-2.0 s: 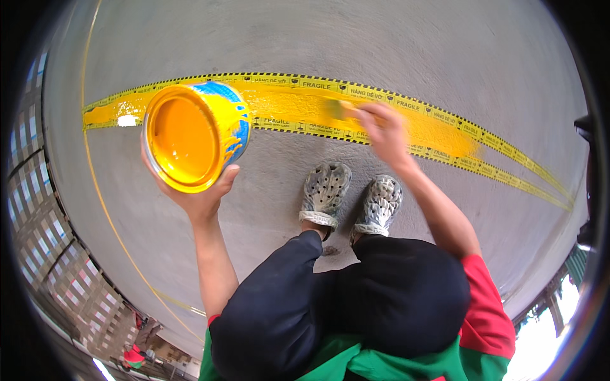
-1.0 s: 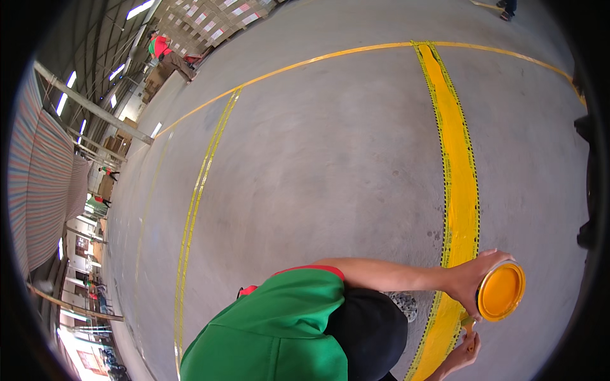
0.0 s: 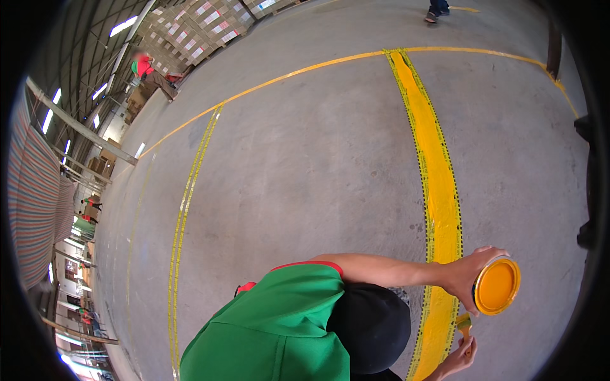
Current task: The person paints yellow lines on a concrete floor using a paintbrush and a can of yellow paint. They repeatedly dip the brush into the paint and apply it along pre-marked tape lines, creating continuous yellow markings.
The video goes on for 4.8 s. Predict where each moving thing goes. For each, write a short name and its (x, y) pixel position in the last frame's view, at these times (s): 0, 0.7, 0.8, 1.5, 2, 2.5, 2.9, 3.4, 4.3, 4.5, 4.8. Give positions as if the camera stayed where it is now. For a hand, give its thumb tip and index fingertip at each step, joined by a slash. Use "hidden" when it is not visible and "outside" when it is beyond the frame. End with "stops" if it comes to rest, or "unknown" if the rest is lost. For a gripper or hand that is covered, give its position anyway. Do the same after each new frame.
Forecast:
can of yellow paint: (495, 285) (498, 284) (499, 284) (503, 281) (506, 278) (509, 275) (511, 273) (512, 274) (496, 261) (496, 271) (494, 291)
wooden-handled paintbrush: (465, 328) (467, 326) (467, 326) (471, 323) (474, 322) (477, 321) (477, 320) (477, 320) (461, 318) (440, 349) outside
left hand: (474, 315)/(508, 260) (473, 313)/(511, 260) (473, 314)/(512, 261) (480, 310)/(515, 255) (482, 308)/(517, 255) (485, 306)/(519, 252) (487, 305)/(521, 253) (490, 304)/(524, 252) (465, 291)/(502, 259) (471, 288)/(517, 249) (469, 302)/(515, 275)
right hand: (473, 338)/(474, 336) (474, 337)/(475, 335) (475, 337)/(475, 335) (477, 333)/(476, 334) (480, 332)/(478, 333) (484, 332)/(483, 330) (485, 331)/(484, 329) (485, 332)/(484, 330) (461, 332)/(460, 330) (438, 357)/(437, 355) outside/(432, 380)

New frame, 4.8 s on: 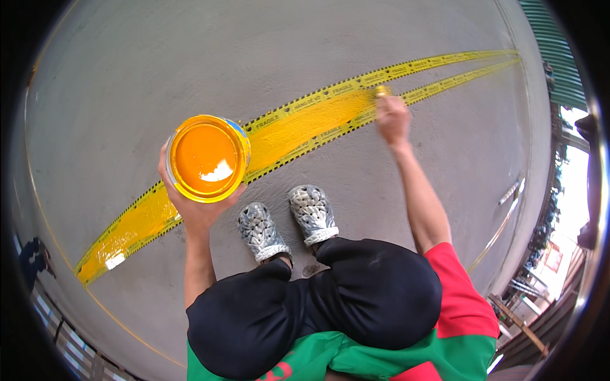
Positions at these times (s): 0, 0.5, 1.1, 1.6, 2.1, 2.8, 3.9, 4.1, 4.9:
can of yellow paint: (208, 158) (223, 135) (286, 75) (372, 100) (370, 104) (364, 100) (307, 104) stops
wooden-handled paintbrush: (383, 95) (394, 90) (416, 57) (399, 88) (388, 95) (398, 84) (361, 95) (348, 105) (364, 105)
left hand: (242, 183)/(170, 141) (255, 169)/(189, 109) (318, 110)/(237, 47) (385, 124)/(359, 78) (383, 130)/(354, 82) (380, 125)/(348, 80) (333, 131)/(278, 84) (335, 132)/(278, 83) unknown
right hand: (381, 102)/(380, 100) (395, 90)/(395, 87) (441, 62)/(432, 59) (426, 78)/(425, 77) (409, 81)/(408, 81) (424, 68)/(421, 70) (359, 105)/(360, 103) (355, 100)/(352, 98) (373, 100)/(370, 99)

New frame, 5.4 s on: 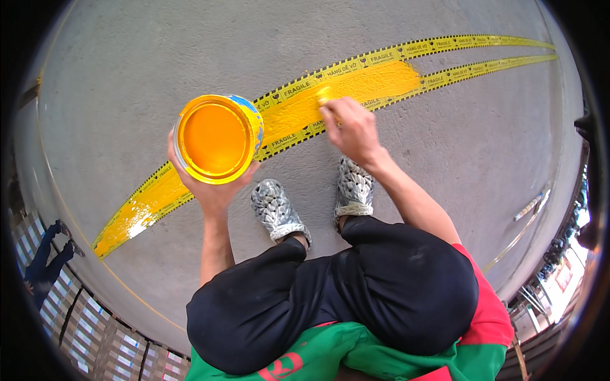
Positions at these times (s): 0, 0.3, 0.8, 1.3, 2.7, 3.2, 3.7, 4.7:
can of yellow paint: (217, 138) (217, 139) (215, 140) (211, 139) (176, 144) (177, 145) (186, 136) (195, 135)
wooden-handled paintbrush: (328, 101) (333, 95) (324, 92) (430, 81) (300, 106) (369, 95) (268, 148) (388, 83)
left hand: (256, 161)/(176, 127) (253, 163)/(179, 129) (254, 163)/(173, 130) (248, 157)/(174, 130) (214, 157)/(141, 140) (211, 157)/(144, 143) (225, 151)/(149, 130) (232, 153)/(158, 126)
right hand: (328, 114)/(328, 109) (341, 88)/(342, 86) (321, 109)/(320, 104) (428, 80)/(431, 77) (296, 127)/(291, 121) (381, 94)/(380, 90) (278, 144)/(274, 138) (398, 82)/(396, 79)

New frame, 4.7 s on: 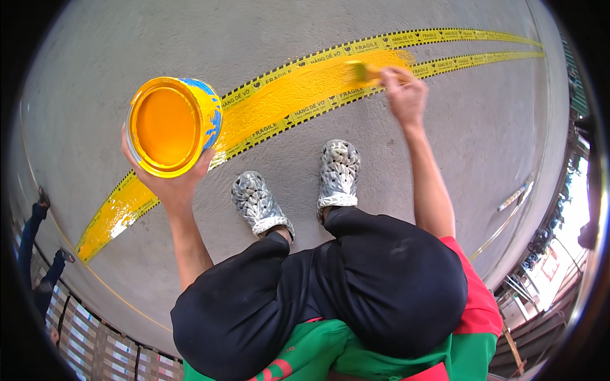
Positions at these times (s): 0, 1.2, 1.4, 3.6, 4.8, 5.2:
can of yellow paint: (173, 126) (212, 98) (217, 95) (473, 12) (457, 88) (464, 98)
wooden-handled paintbrush: (372, 73) (367, 73) (331, 80) (512, 4) (491, 86) (502, 98)
left hand: (211, 144)/(134, 117) (260, 129)/(171, 86) (265, 127)/(178, 83) (482, 77)/outside (462, 127)/(449, 54) (462, 133)/(457, 62)
right hand: (382, 71)/(380, 69) (374, 70)/(376, 63) (343, 73)/(342, 68) (534, 31)/(527, 19) (525, 91)/(519, 80) (527, 98)/(522, 89)

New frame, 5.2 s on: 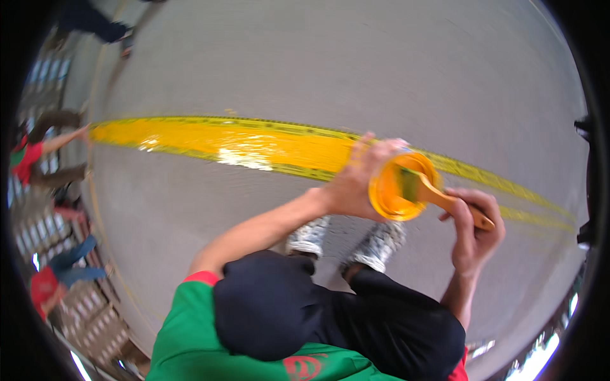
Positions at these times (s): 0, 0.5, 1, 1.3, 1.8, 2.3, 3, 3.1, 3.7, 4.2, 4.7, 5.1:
can of yellow paint: (403, 185) (398, 179) (391, 167) (385, 168) (370, 158) (375, 161) (371, 160) (372, 160) (369, 160) (361, 154) (356, 145) (377, 131)
wooden-handled paintbrush: (427, 191) (450, 192) (457, 199) (448, 189) (417, 183) (464, 191) (450, 186) (419, 185) (451, 183) (490, 203) (442, 183) (497, 200)
left hand: (395, 216)/(404, 151) (394, 210)/(402, 148) (387, 191)/(391, 134) (381, 198)/(384, 134) (366, 193)/(368, 125) (370, 201)/(370, 128) (368, 199)/(365, 125) (368, 199)/(366, 125) (366, 199)/(364, 126) (359, 192)/(353, 119) (354, 183)/(352, 108) (373, 165)/(369, 89)
right hand: (456, 200)/(456, 192) (488, 199)/(482, 192) (482, 204)/(477, 198) (468, 196)/(466, 195) (421, 188)/(422, 184) (460, 193)/(461, 190) (450, 191)/(450, 190) (429, 188)/(427, 187) (448, 191)/(449, 189) (488, 199)/(487, 198) (454, 186)/(453, 184) (498, 197)/(498, 197)

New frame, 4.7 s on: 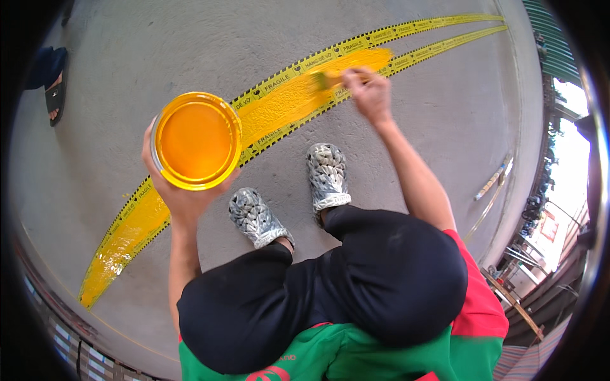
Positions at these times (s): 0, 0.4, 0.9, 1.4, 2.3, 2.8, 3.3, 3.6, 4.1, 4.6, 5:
can of yellow paint: (196, 141) (198, 112) (167, 40) (311, 11) (342, 42) (345, 42) stops
wooden-handled paintbrush: (333, 80) (405, 50) (421, 41) (374, 67) (428, 48) (386, 69) (427, 45) (397, 58) (399, 64) (448, 40) (406, 47)
left hand: (232, 167)/(159, 122) (228, 139)/(154, 93) (200, 65)/(123, 34) (341, 43)/outside (362, 76)/(313, 13) (361, 74)/(322, 12) (365, 77)/(319, 13) (368, 75)/(319, 12) (366, 73)/(324, 11) (364, 76)/(319, 13) (367, 78)/(320, 14)
right hand: (346, 73)/(345, 72) (403, 46)/(404, 47) (428, 39)/(425, 39) (383, 64)/(379, 63) (436, 46)/(433, 47) (399, 62)/(394, 63) (432, 45)/(428, 51) (413, 56)/(406, 59) (406, 59)/(402, 64) (450, 37)/(446, 44) (417, 46)/(412, 49)

